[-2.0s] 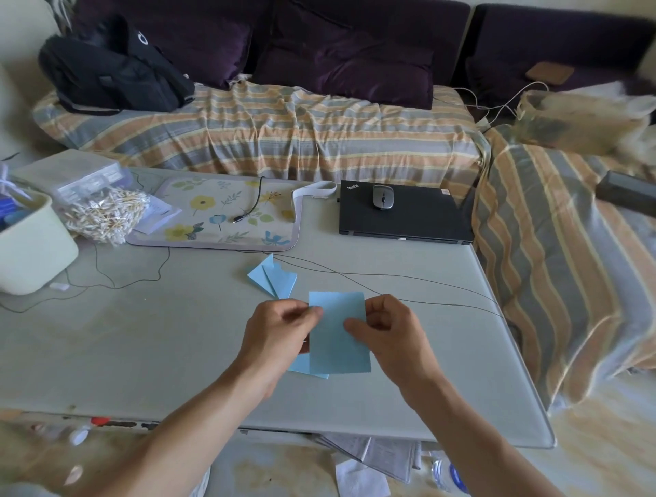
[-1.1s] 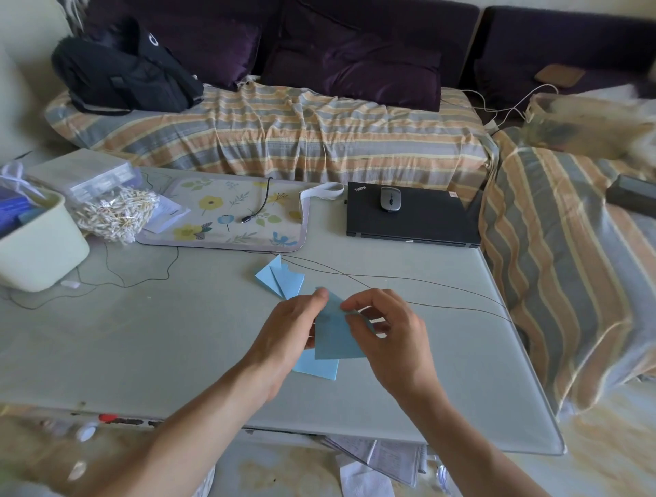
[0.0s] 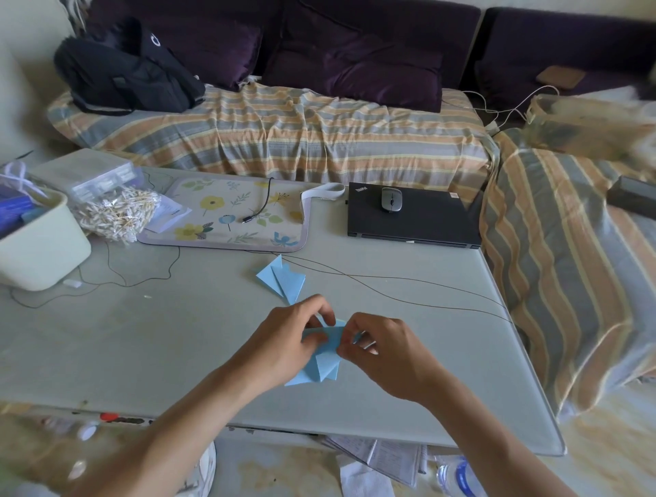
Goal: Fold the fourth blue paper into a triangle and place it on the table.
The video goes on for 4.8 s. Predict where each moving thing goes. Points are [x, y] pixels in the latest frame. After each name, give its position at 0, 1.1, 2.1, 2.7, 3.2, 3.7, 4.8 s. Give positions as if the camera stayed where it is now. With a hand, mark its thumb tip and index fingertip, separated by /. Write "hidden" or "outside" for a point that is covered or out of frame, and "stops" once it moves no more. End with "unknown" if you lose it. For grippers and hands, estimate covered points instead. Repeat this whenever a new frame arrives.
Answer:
light blue paper sheet: [322, 355] [326, 356] [340, 338] [331, 349] [330, 351] [329, 352] [326, 346]
left hand: [323, 331]/[330, 328] [330, 329]/[344, 323] [330, 315]/[336, 308] [336, 308]/[334, 304] [334, 301]/[333, 302] [332, 299]/[332, 302] [339, 288]/[335, 287]
right hand: [342, 344]/[345, 345] [346, 327]/[352, 332] [344, 315]/[338, 323] [327, 329]/[348, 350] [323, 327]/[343, 344] stops

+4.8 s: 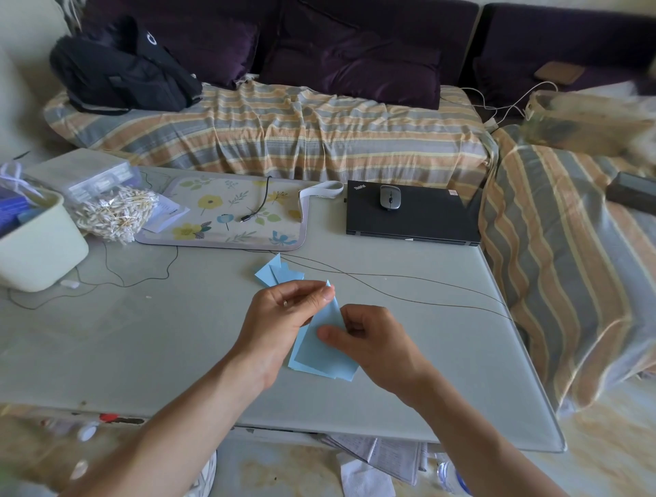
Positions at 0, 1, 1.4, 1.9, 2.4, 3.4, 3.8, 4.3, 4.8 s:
light blue paper sheet: [325, 344] [323, 343] [334, 326] [348, 319] [345, 320] [346, 330] [339, 323] [331, 310] [324, 302]
left hand: [337, 287]/[333, 286] [333, 286]/[328, 286] [337, 289]/[335, 294] [333, 302]/[336, 295] [330, 301]/[336, 292] [333, 307]/[341, 302] [326, 299]/[329, 294] [314, 290]/[316, 284] [304, 285]/[305, 278]
right hand: [321, 329]/[345, 343] [318, 333]/[343, 344] [330, 317]/[351, 335] [341, 302]/[360, 325] [340, 296]/[350, 317] [361, 288]/[354, 302] [350, 299]/[345, 307] [344, 307]/[340, 317] [345, 314]/[338, 324]

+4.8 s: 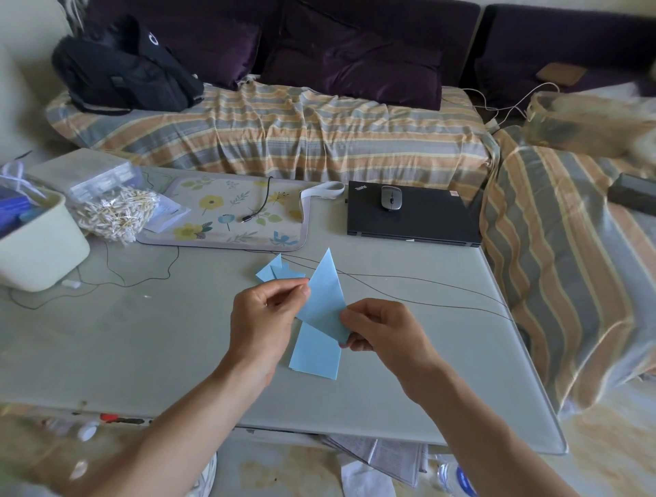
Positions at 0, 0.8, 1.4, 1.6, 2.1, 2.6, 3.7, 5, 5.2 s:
light blue paper sheet: [325, 302] [360, 328] [327, 330] [328, 323] [341, 315] [338, 313] [340, 322] [336, 304] [341, 305]
left hand: [305, 285]/[306, 278] [331, 322]/[327, 321] [324, 305]/[326, 311] [321, 306]/[320, 307] [312, 304]/[311, 307] [309, 299]/[308, 290] [314, 306]/[319, 290] [316, 299]/[309, 296] [321, 300]/[316, 294]
right hand: [346, 315]/[339, 325] [364, 293]/[367, 308] [339, 334]/[334, 336] [339, 325]/[339, 326] [353, 312]/[354, 311] [352, 316]/[347, 303] [354, 312]/[338, 303] [344, 317]/[340, 318] [338, 319]/[334, 316]

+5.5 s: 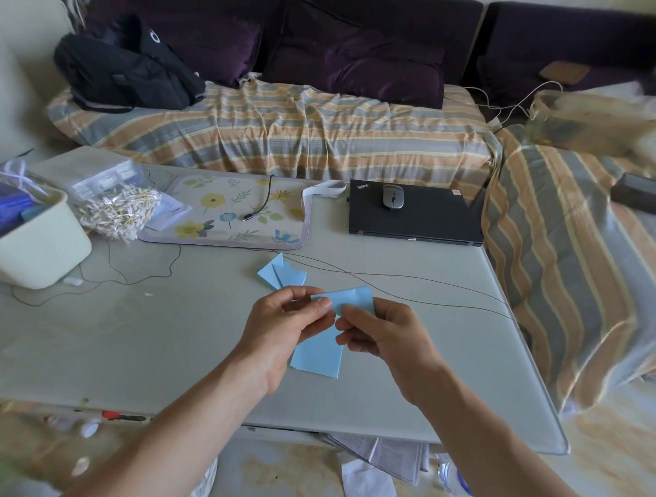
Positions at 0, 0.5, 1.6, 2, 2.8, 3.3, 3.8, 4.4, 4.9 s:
light blue paper sheet: [348, 303] [362, 325] [346, 331] [341, 325] [349, 327] [343, 321] [329, 306] [332, 334] [339, 336]
left hand: [328, 302]/[323, 294] [344, 308]/[337, 304] [339, 324]/[339, 333] [334, 311]/[327, 326] [341, 311]/[325, 333] [335, 305]/[321, 326] [322, 294]/[313, 318] [332, 305]/[325, 322] [332, 308]/[326, 306]

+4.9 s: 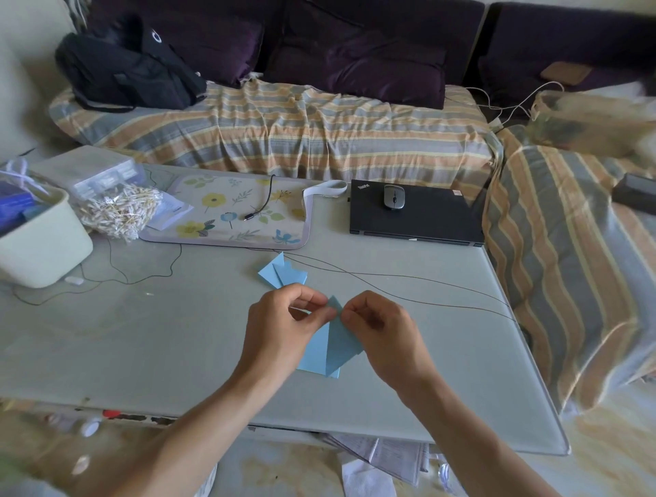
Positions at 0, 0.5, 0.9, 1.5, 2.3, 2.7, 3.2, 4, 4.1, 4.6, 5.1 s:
light blue paper sheet: [339, 336] [336, 340] [323, 345] [333, 321] [330, 322] [331, 323] [329, 330] [338, 345] [338, 347] [337, 366] [338, 358]
left hand: [333, 308]/[327, 305] [334, 306]/[339, 308] [323, 297]/[325, 313] [326, 325]/[338, 305] [329, 323]/[324, 292] [323, 328]/[340, 314] [335, 328]/[340, 321] [329, 317]/[325, 316] [329, 317]/[328, 316] [332, 323]/[339, 330] [316, 322]/[326, 330]
right hand: [348, 315]/[348, 324] [342, 312]/[346, 326] [335, 320]/[337, 332] [353, 317]/[348, 330] [353, 318]/[346, 330] [353, 299]/[344, 317] [340, 313]/[328, 324] [345, 324]/[333, 331] [348, 326]/[334, 331] [349, 328]/[350, 333] [340, 324]/[333, 324]

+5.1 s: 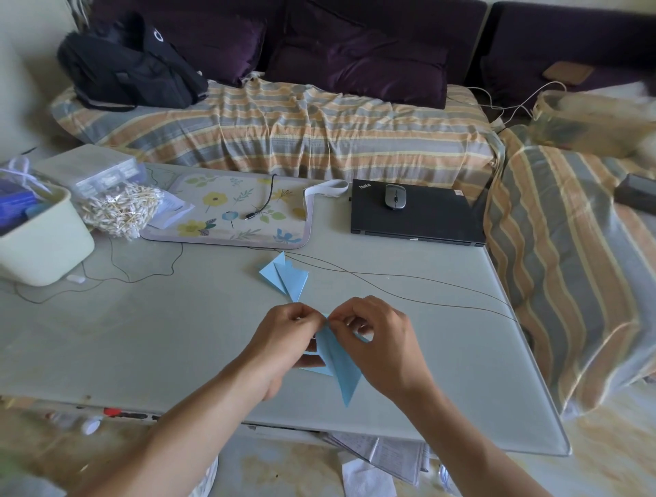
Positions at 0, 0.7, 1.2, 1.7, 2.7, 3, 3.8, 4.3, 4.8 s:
light blue paper sheet: [339, 358] [351, 358] [348, 350] [350, 340] [347, 351] [342, 342] [336, 320] [338, 309] [333, 327]
left hand: [317, 321]/[327, 329] [331, 324]/[340, 320] [331, 316]/[328, 316] [330, 328]/[329, 330] [318, 326]/[326, 334] [302, 320]/[318, 324] [302, 308]/[302, 325] [316, 322]/[329, 303] [322, 313]/[322, 314]
right hand: [341, 323]/[334, 324] [351, 324]/[351, 312] [333, 316]/[340, 327] [350, 328]/[347, 336] [342, 327]/[338, 334] [344, 318]/[345, 327] [353, 314]/[354, 332] [363, 316]/[364, 338] [346, 315]/[342, 321]

